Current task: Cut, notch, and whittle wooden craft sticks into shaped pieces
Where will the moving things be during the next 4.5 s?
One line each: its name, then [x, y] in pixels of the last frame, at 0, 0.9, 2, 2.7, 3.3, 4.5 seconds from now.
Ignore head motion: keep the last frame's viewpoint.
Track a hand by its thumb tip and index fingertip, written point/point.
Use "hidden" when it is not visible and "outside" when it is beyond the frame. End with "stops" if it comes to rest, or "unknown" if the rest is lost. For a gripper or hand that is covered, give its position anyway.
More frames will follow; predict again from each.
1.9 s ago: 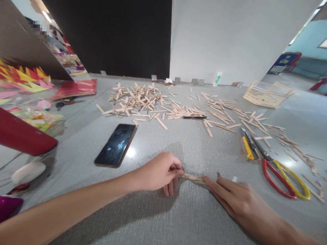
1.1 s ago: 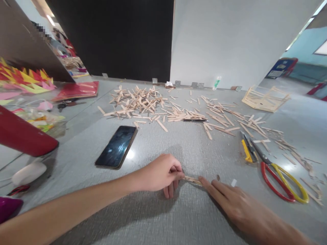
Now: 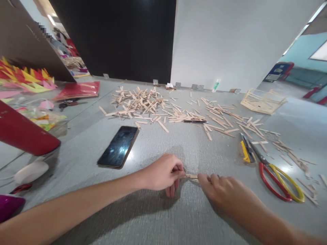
wooden craft stick: [192, 177] [190, 173] [188, 166] [196, 156] [188, 155] [186, 156]
slim yellow utility knife: [200, 181] [198, 177] [195, 171] [209, 175] [207, 173] hidden
left hand: [190, 175]/[181, 184] [187, 176]/[180, 184] [185, 172]/[180, 181] [198, 170]/[193, 175] [189, 166]/[190, 173] [184, 168]/[182, 183]
right hand: [218, 186]/[206, 184] [209, 178]/[204, 183] [203, 169]/[199, 172] [205, 180]/[202, 190] [210, 177]/[213, 192] unknown

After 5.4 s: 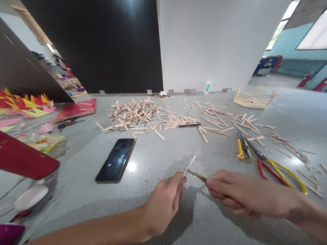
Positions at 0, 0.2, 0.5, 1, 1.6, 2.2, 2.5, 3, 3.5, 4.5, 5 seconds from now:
slim yellow utility knife: [204, 179] [205, 179] [210, 180] [191, 184] [199, 179] [191, 183] [190, 186] [200, 175] [197, 180] [193, 187] [201, 181]
left hand: [182, 181]/[184, 192] [183, 182]/[186, 191] [185, 184]/[188, 192] [179, 174]/[182, 186] [182, 176]/[181, 190] [181, 175]/[179, 190] [182, 176]/[179, 191] [184, 175]/[185, 189] [188, 178]/[185, 193] [185, 182]/[182, 196] [187, 179]/[185, 193]
right hand: [198, 186]/[214, 200] [205, 183]/[221, 194] [209, 184]/[226, 195] [191, 186]/[203, 205] [192, 191]/[207, 206] [188, 185]/[199, 201] [184, 191]/[193, 207] [197, 178]/[204, 187] [194, 184]/[202, 202] [213, 217]/[189, 198] [208, 189]/[198, 192]

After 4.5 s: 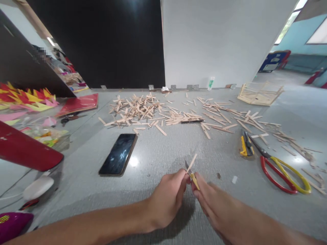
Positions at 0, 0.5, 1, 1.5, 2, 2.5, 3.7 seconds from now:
wooden craft stick: [191, 163] [192, 161] [194, 153] [191, 161] [192, 163] [193, 161] [179, 144]
slim yellow utility knife: [195, 182] [203, 176] [202, 163] [196, 175] [195, 178] [198, 173] [198, 193]
left hand: [187, 176]/[184, 190] [190, 173]/[187, 187] [188, 166]/[188, 160] [188, 173]/[189, 186] [189, 179]/[186, 194] [188, 175]/[187, 190] [179, 155]/[181, 167]
right hand: [215, 211]/[191, 192] [211, 184]/[200, 187] [208, 168]/[205, 182] [207, 203]/[187, 190] [200, 204]/[187, 210] [196, 174]/[207, 189] [194, 192]/[203, 208]

